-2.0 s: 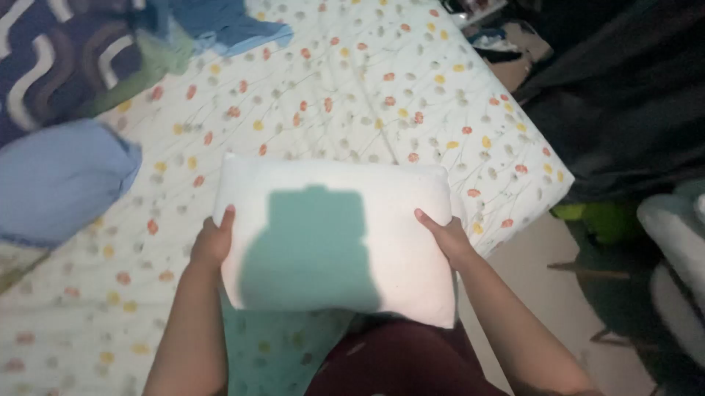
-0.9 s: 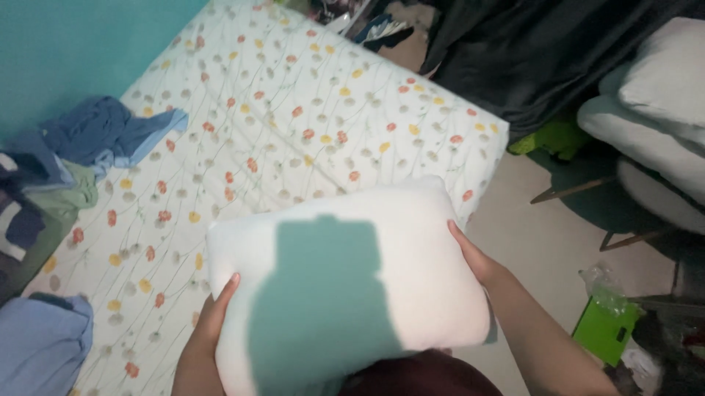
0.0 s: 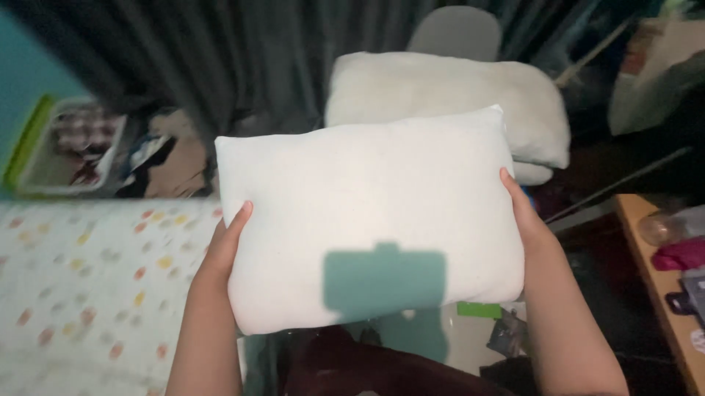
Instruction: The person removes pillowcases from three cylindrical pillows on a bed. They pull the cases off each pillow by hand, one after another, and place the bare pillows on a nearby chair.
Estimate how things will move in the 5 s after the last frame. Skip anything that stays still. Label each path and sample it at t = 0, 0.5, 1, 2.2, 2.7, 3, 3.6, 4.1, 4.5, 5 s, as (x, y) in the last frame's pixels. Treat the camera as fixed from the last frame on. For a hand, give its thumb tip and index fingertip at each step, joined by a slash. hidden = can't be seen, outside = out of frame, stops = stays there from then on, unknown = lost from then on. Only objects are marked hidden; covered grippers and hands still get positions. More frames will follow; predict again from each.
white rectangular pillow: (372, 220) (467, 103) (457, 82) (448, 70) (409, 74) (409, 74) hidden hidden hidden hidden
left hand: (249, 205)/(249, 205) (369, 58)/(356, 68) (392, 33)/(373, 45) (366, 12)/(357, 8) (240, 53)/(261, 63) (127, 155)/(163, 170) outside outside unknown
right hand: (500, 166)/(470, 174) (617, 58)/(587, 70) (562, 51)/(562, 61) (504, 38)/(517, 24) (283, 94)/(265, 80) (197, 139)/(203, 154) outside outside outside unknown

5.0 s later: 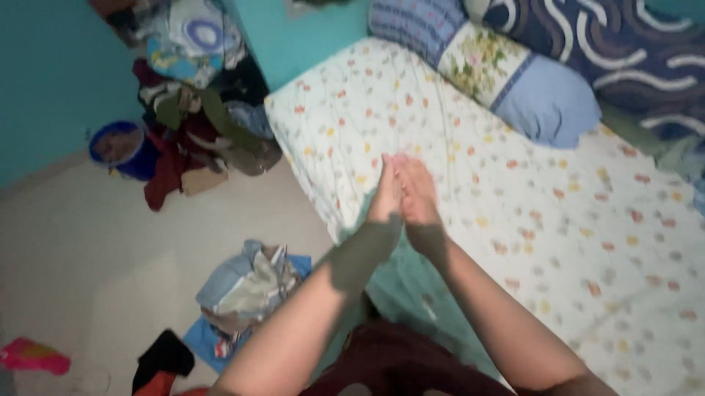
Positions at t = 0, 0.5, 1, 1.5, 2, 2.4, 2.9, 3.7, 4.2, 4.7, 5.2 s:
white cylindrical bolster pillow: (476, 9) (476, 9) (476, 9) (473, 9) (460, 35) (448, 83) (401, 158) (400, 181) (380, 194) (399, 198) (411, 166)
navy swirl-patterned bolster pillowcase: (606, 61) (606, 61) (606, 61) (632, 108) (601, 135) (542, 198) (508, 283) (494, 289) (486, 308) (486, 319) (494, 295)
left hand: (385, 162)/(405, 154) (400, 95)/(413, 84) (462, 80)/(478, 45) (524, 3)/outside (518, 21)/(511, 19) (496, 59)/(495, 60) (449, 143)/(445, 145) (402, 156)/(431, 129) (393, 155)/(419, 143) (424, 142)/(429, 134) (412, 141)/(445, 128)
right hand: (403, 195)/(405, 159) (417, 136)/(430, 95) (517, 95)/(522, 90) (565, 60)/(627, 25) (572, 93)/(586, 79) (545, 132)/(551, 133) (496, 212)/(513, 204) (421, 133)/(428, 132) (423, 140)/(439, 140) (457, 169)/(463, 166) (443, 144)/(448, 139)

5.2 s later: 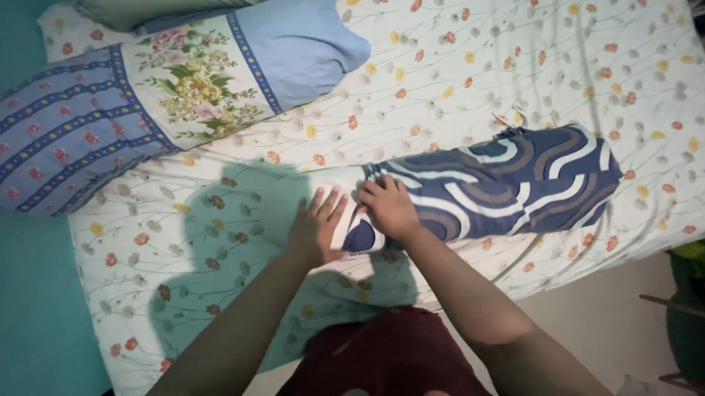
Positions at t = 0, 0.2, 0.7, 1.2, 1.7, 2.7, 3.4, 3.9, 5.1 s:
white cylindrical bolster pillow: (308, 209) (306, 203) (355, 189) (346, 208) (324, 192) (316, 218) (305, 203) (307, 200) (371, 219)
navy swirl-patterned bolster pillowcase: (485, 189) (486, 185) (506, 162) (500, 174) (487, 156) (461, 150) (453, 126) (458, 130) (521, 156)
left hand: (345, 246)/(345, 198) (336, 234)/(341, 189) (313, 165)/(312, 164) (344, 194)/(347, 173) (363, 213)/(352, 157) (353, 209)/(345, 179) (345, 186)/(348, 162) (351, 207)/(339, 163) (407, 219)/(391, 203)
right hand: (364, 209)/(358, 198) (349, 214)/(349, 203) (427, 197)/(428, 190) (391, 173)/(411, 177) (376, 216)/(377, 194) (355, 167)/(368, 170) (364, 224)/(366, 203) (372, 212)/(368, 195) (446, 159)/(444, 156)

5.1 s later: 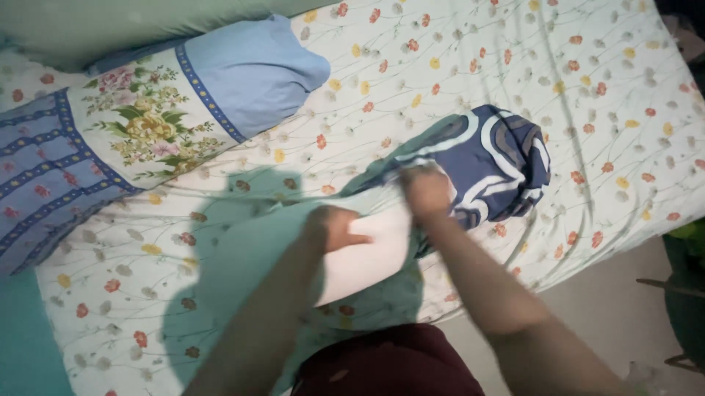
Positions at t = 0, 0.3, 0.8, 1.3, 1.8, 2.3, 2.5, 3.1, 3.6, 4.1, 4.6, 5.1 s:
white cylindrical bolster pillow: (336, 247) (353, 227) (348, 212) (344, 200) (340, 252) (359, 225) (358, 219) (359, 213) (362, 216) (342, 202) (372, 217) (452, 278)
navy swirl-patterned bolster pillowcase: (479, 171) (497, 187) (477, 180) (489, 180) (485, 202) (489, 201) (495, 194) (496, 183) (503, 211) (505, 213) (481, 238) (508, 335)
left hand: (370, 245)/(356, 229) (350, 219)/(333, 203) (398, 217)/(411, 184) (388, 198)/(382, 164) (426, 225)/(392, 182) (410, 172)/(394, 157) (412, 164)/(408, 146) (416, 192)/(428, 178) (394, 196)/(405, 182) (361, 160)/(358, 156) (441, 204)/(437, 191) (533, 277)/(532, 266)
right hand: (406, 179)/(405, 175) (461, 171)/(460, 159) (433, 239)/(431, 220) (458, 171)/(462, 170) (429, 189)/(431, 179) (508, 149)/(517, 144) (488, 164)/(484, 156) (480, 224)/(483, 217) (532, 193)/(534, 200) (546, 211)/(574, 203) (494, 230)/(493, 224) (564, 334)/(564, 323)

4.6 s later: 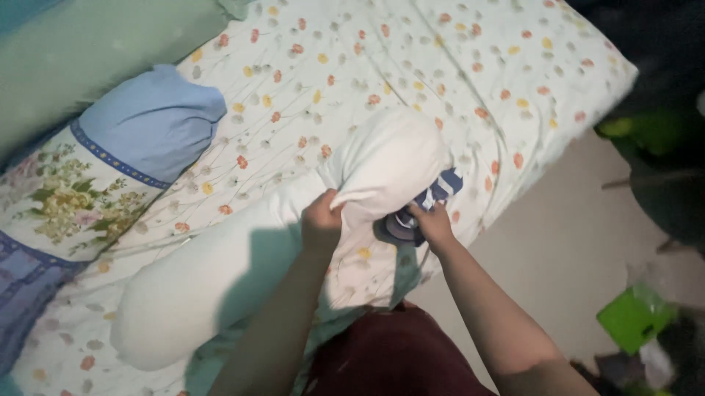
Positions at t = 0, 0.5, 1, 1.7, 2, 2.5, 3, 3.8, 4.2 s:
white cylindrical bolster pillow: (281, 236) (370, 282) outside outside outside outside outside hidden outside
navy swirl-patterned bolster pillowcase: (416, 215) (461, 297) outside outside outside outside hidden hidden hidden
left hand: (342, 202)/(335, 191) (430, 243)/(428, 233) (612, 388)/(614, 370) outside outside outside outside outside outside
right hand: (410, 206)/(413, 200) (489, 283)/(492, 272) outside outside outside outside outside unknown

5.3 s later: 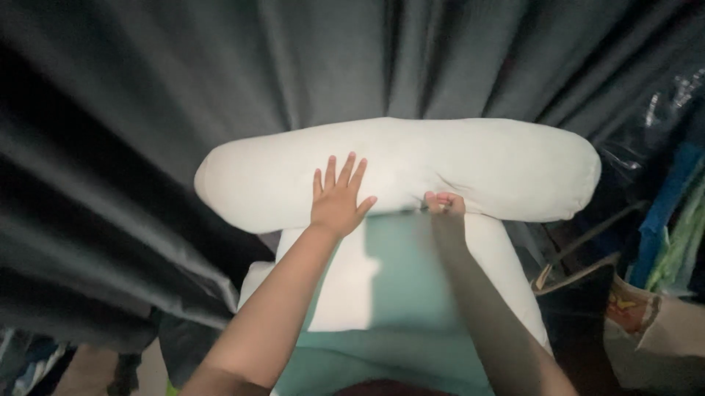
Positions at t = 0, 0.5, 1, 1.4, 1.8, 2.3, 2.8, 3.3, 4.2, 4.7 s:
white cylindrical bolster pillow: (399, 167) (404, 168) (398, 167) (393, 178) (374, 182) (372, 229) (372, 229) hidden hidden hidden
left hand: (375, 199)/(363, 160) (366, 205)/(361, 166) (356, 203)/(356, 187) (354, 211)/(354, 202) (340, 228)/(346, 206) (243, 308)/(233, 280) outside unknown
right hand: (429, 195)/(436, 199) (409, 209)/(424, 200) (428, 185)/(419, 194) (421, 197)/(410, 197) (414, 210)/(415, 204) (258, 289)/(251, 269) outside unknown

